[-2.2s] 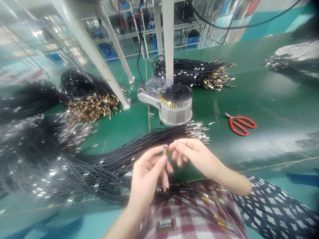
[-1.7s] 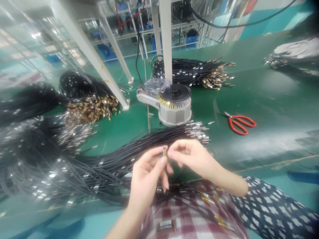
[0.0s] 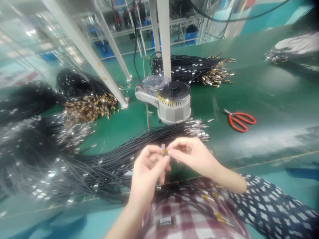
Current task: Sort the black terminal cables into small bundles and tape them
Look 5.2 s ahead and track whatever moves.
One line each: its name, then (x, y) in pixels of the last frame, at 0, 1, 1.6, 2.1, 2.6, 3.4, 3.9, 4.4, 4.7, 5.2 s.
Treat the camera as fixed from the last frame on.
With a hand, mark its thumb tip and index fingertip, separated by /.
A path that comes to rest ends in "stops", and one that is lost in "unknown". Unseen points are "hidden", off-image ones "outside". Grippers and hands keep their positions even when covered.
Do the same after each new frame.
black cable with metal connector: (164, 151) (163, 153) (189, 197) hidden hidden hidden hidden hidden hidden hidden
small bundle of black cables: hidden hidden hidden hidden (170, 141) (174, 146) (161, 132) (166, 129) (167, 132) (160, 141)
left hand: (167, 154)/(163, 154) (168, 157)/(166, 162) (185, 191)/(185, 191) (167, 154)/(169, 149) (166, 145)/(169, 143) (170, 150)/(167, 146) (159, 139)/(155, 150) (163, 138)/(165, 134) (163, 138)/(160, 142) (176, 159)/(170, 158)
right hand: (167, 152)/(168, 155) (162, 155)/(168, 158) (179, 158)/(172, 159) (201, 193)/(201, 196) (201, 186)/(193, 186) (176, 155)/(172, 137) (175, 137)/(174, 123) (163, 129)/(162, 124) (166, 132)/(164, 126) (153, 150)/(152, 133)

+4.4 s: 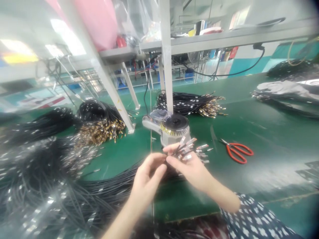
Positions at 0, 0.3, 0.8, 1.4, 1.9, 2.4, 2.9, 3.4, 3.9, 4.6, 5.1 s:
small bundle of black cables: (169, 157) (170, 161) (164, 169) (151, 178) (141, 171) (151, 183) (149, 180) (144, 180) (146, 179) (146, 180) (143, 182)
piece of yellow tape: hidden hidden hidden hidden hidden hidden hidden hidden (175, 129) (175, 128) (168, 148)
left hand: (166, 166)/(168, 162) (166, 166)/(163, 170) (178, 189)/(173, 188) (164, 172)/(166, 178) (164, 170)/(164, 172) (169, 182)/(163, 192) (168, 178)/(166, 179) (162, 177)/(163, 178) (163, 178)/(164, 179) stops
right hand: (167, 158)/(166, 153) (169, 162)/(167, 155) (159, 177)/(158, 161) (175, 165)/(168, 170) (178, 199)/(177, 184) (177, 170)/(177, 175) (156, 158)/(149, 156) (170, 131)/(170, 136) (171, 133)/(172, 130) (170, 134)/(174, 131) (165, 157)/(165, 155)

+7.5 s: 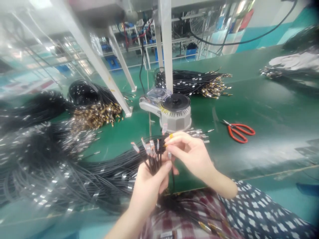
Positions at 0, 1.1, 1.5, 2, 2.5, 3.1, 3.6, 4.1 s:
black cable with metal connector: (170, 157) (171, 157) (169, 155) (167, 155) (166, 155) (167, 158) (173, 160) (205, 180)
piece of yellow tape: (171, 136) (176, 145) (174, 146) (174, 142) (175, 145) (172, 143) (171, 146) (180, 140)
left hand: (172, 160)/(171, 160) (172, 162)/(170, 154) (169, 157)/(168, 156) (171, 160)/(164, 163) (169, 160)/(165, 163) (171, 161)/(167, 162) (174, 161)/(174, 165) (165, 156)/(169, 157)
right hand: (167, 145)/(168, 147) (173, 156)/(177, 162) (173, 157)/(178, 164) (172, 152)/(169, 155) (170, 155)/(174, 162) (170, 154)/(173, 160) (174, 154)/(175, 160) (177, 154)/(179, 165)

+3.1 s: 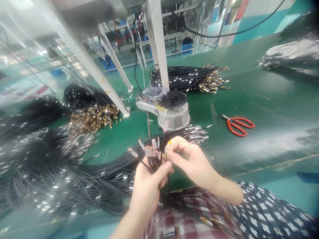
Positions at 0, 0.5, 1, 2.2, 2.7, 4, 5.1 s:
small bundle of black cables: (154, 162) (156, 160) (148, 162) (161, 164) (159, 163) (157, 164) (156, 163)
black cable with metal connector: (165, 157) (172, 159) (204, 177) hidden hidden hidden hidden
black cable with metal connector: hidden hidden (180, 144) (179, 164) (177, 159) (174, 158) (172, 155)
piece of yellow tape: (170, 142) (169, 145) (177, 139) hidden hidden hidden hidden
left hand: (170, 160)/(166, 161) (173, 160)/(174, 164) (163, 155)/(168, 157) (181, 165)/(175, 168) (176, 162)/(169, 158) (174, 164)/(173, 156) (174, 161)/(171, 155)
right hand: (168, 154)/(172, 159) (172, 153)/(174, 159) (175, 153)/(178, 163) (181, 154)/(180, 160) (180, 157)/(181, 162) (176, 159)/(180, 163) (172, 157)/(178, 161)

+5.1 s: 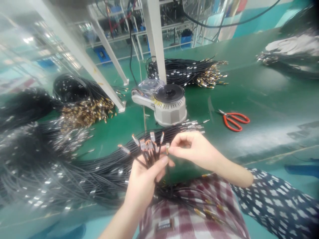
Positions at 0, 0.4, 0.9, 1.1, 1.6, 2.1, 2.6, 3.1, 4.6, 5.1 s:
small bundle of black cables: (151, 157) (151, 157) (150, 156) (150, 156) (150, 157) (150, 154) (148, 154) (147, 154) (156, 155) (147, 167)
black cable with metal connector: (167, 149) (166, 149) (166, 149) (166, 149) (167, 149) (167, 149) (163, 149) (161, 149) (202, 174) hidden
left hand: (169, 156)/(167, 149) (169, 153)/(165, 148) (168, 155)/(166, 148) (169, 154)/(167, 148) (168, 155)/(167, 149) (166, 151)/(167, 151) (168, 155)/(163, 156) (167, 154)/(163, 155) (174, 155)/(176, 157) (165, 160)/(164, 153)
right hand: (168, 151)/(173, 155) (168, 151)/(171, 155) (167, 152)/(171, 156) (168, 152)/(172, 157) (168, 151)/(172, 156) (168, 152)/(171, 158) (168, 146)/(167, 153) (165, 149)/(168, 154) (168, 141)/(168, 141) (173, 148)/(174, 157)

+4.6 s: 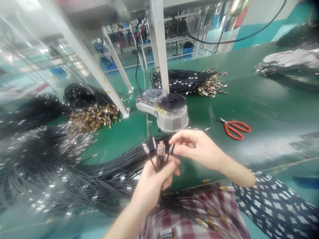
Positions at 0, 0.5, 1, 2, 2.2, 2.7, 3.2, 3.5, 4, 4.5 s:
small bundle of black cables: (159, 161) (151, 173) (145, 164) (149, 163) (145, 164) (158, 165) (159, 162) (160, 163) (161, 169) (162, 170)
piece of yellow tape: hidden hidden hidden hidden (173, 101) (178, 165) (177, 162) (177, 161) stops
left hand: (176, 161)/(178, 163) (167, 166)/(167, 159) (165, 157)/(164, 164) (166, 158)/(164, 164) (164, 157)/(162, 162) (176, 162)/(172, 161) (175, 160)/(172, 167) (176, 161)/(173, 165) (179, 163)/(173, 151) (180, 165)/(174, 152)
right hand: (171, 148)/(171, 148) (175, 155)/(176, 164) (159, 114)/(158, 117) (172, 97)/(169, 98) (170, 110)/(165, 110) (190, 175)/(190, 185) (184, 173)/(171, 153) (178, 162)/(181, 151) (176, 161)/(183, 155) (175, 161)/(183, 155)

